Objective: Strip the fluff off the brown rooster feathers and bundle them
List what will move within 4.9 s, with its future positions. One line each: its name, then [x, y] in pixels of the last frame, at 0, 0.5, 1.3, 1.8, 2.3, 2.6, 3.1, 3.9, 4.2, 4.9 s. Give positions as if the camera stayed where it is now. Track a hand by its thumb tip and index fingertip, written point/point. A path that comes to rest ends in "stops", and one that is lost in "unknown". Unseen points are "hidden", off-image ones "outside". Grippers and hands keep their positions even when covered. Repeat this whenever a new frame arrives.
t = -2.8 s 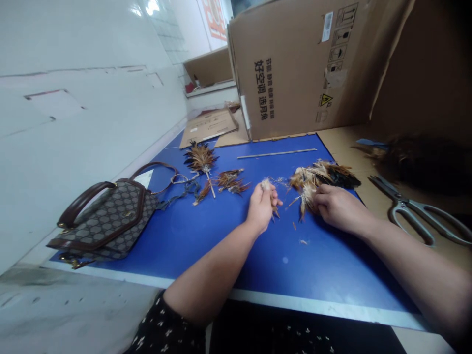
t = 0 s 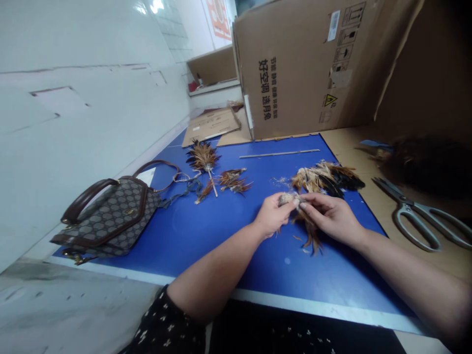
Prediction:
bundle of brown feathers with pale fluffy ends: [285, 205] [285, 205] [289, 207] [290, 205] [291, 205] [290, 204] [289, 203] [295, 206] [292, 204] [287, 205]
right hand: [300, 206]/[297, 201] [310, 194]/[311, 197] [305, 203]/[305, 204] [308, 199]/[308, 207] [302, 205]/[303, 215] [306, 202]/[306, 210] [309, 195]/[310, 205] [310, 196]/[309, 204] [312, 194]/[309, 200] [310, 209]/[295, 197]

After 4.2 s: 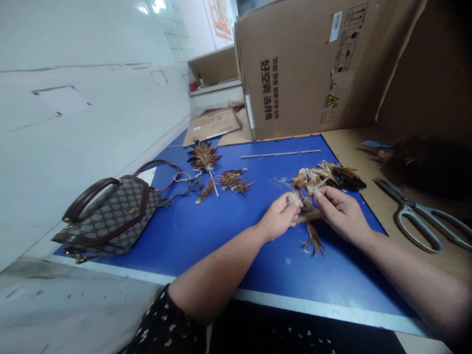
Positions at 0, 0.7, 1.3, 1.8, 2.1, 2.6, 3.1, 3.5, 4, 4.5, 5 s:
bundle of brown feathers with pale fluffy ends: [294, 205] [288, 206] [289, 205] [289, 204] [290, 206] [289, 204] [281, 198] [289, 202] [292, 203] [285, 199] [281, 201]
left hand: [306, 200]/[298, 206] [308, 203]/[295, 204] [308, 204]/[295, 203] [307, 199]/[293, 204] [309, 202]/[294, 205] [305, 198]/[292, 202] [294, 189]/[285, 198] [303, 196]/[292, 201] [307, 200]/[297, 203] [296, 191]/[287, 199] [287, 185]/[284, 195]
right hand: [314, 194]/[310, 201] [312, 210]/[296, 197] [309, 209]/[299, 201] [308, 210]/[301, 207] [307, 210]/[302, 211] [306, 209]/[302, 205] [310, 201]/[310, 204] [304, 201]/[303, 207] [301, 205]/[306, 214] [302, 205]/[310, 219] [297, 212]/[308, 226]

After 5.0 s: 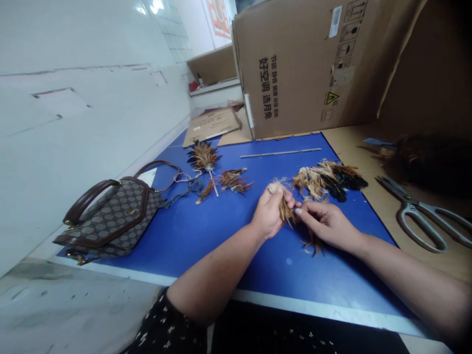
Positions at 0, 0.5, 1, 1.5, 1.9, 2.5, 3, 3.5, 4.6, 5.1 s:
bundle of brown feathers with pale fluffy ends: [281, 201] [290, 208] [293, 212] [295, 215] [295, 216] [297, 219] [296, 216] [297, 216] [245, 183] [227, 175]
small pile of dark reddish-brown feathers: [235, 181] [235, 181] [235, 181] [235, 181] [235, 181] [235, 181] [235, 181] [235, 181] [234, 175] [224, 165]
left hand: [286, 184]/[284, 195] [305, 198]/[295, 204] [310, 208]/[302, 210] [310, 209]/[305, 217] [313, 212]/[306, 218] [314, 210]/[306, 215] [308, 203]/[305, 212] [307, 205]/[304, 212] [248, 185]/[248, 188] [230, 176]/[230, 177]
right hand: [297, 212]/[308, 226] [305, 205]/[302, 202] [305, 205]/[303, 206] [308, 205]/[300, 201] [308, 206]/[299, 199] [305, 205]/[299, 206] [310, 205]/[296, 194] [311, 205]/[297, 194] [309, 207]/[302, 186] [307, 209]/[297, 192]

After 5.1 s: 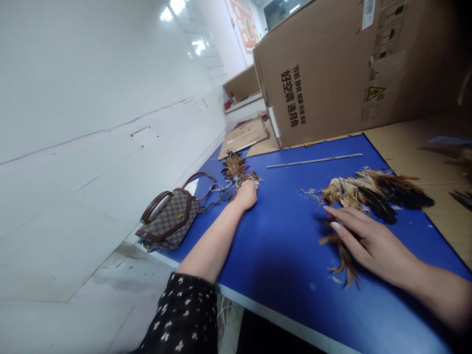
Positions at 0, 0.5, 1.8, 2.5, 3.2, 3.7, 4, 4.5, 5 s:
bundle of brown feathers with pale fluffy ends: [253, 187] [262, 205] [254, 210] stops
small bunch of loose brown feathers: [344, 257] [344, 257] [340, 248] [337, 239] [333, 236] [327, 225] [325, 226] [328, 230] [329, 231]
left hand: [255, 187]/[256, 189] [269, 212]/[264, 199] [329, 226]/[324, 243] [323, 230]/[332, 226] [327, 225]/[327, 229] [316, 217]/[312, 220] [316, 218]/[312, 220] [319, 221]/[319, 218] [316, 218]/[323, 218]

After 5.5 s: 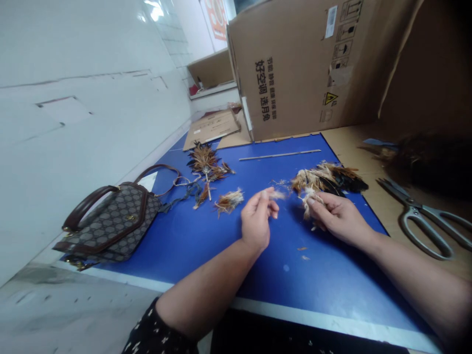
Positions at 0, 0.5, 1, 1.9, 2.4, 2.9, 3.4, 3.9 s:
small bunch of loose brown feathers: [308, 204] [300, 211] [298, 213] [296, 223] [291, 219] [299, 224] [289, 213] [274, 203]
left hand: [267, 192]/[274, 191] [296, 208]/[301, 218] [295, 208]/[297, 225] [293, 206]/[299, 210] [286, 200]/[288, 204] [299, 213]/[304, 210] [280, 197]/[285, 203] [271, 192]/[274, 194]
right hand: [306, 201]/[315, 217] [299, 210]/[306, 225] [296, 215]/[299, 226] [294, 225]/[291, 232] [294, 223]/[301, 235] [295, 220]/[294, 235] [295, 218]/[297, 232] [303, 209]/[298, 219]

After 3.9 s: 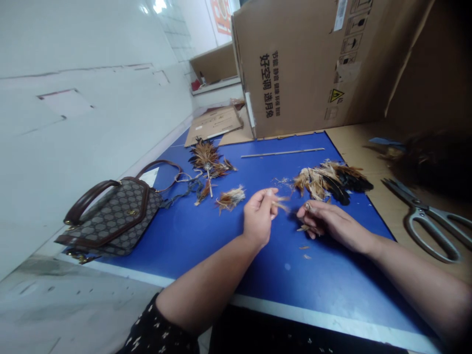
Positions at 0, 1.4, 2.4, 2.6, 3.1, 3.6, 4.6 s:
small bunch of loose brown feathers: [277, 202] [285, 212] [298, 215] [298, 215] [296, 214] [295, 215] [298, 220]
left hand: [275, 190]/[277, 192] [286, 196]/[290, 202] [302, 209]/[302, 221] [302, 209]/[299, 222] [302, 210]/[300, 219] [299, 207]/[301, 214] [305, 214]/[304, 228]
right hand: [307, 208]/[301, 218] [309, 203]/[305, 216] [322, 199]/[304, 201] [322, 197]/[303, 200] [300, 211]/[297, 213] [303, 208]/[302, 211] [303, 211]/[300, 215]

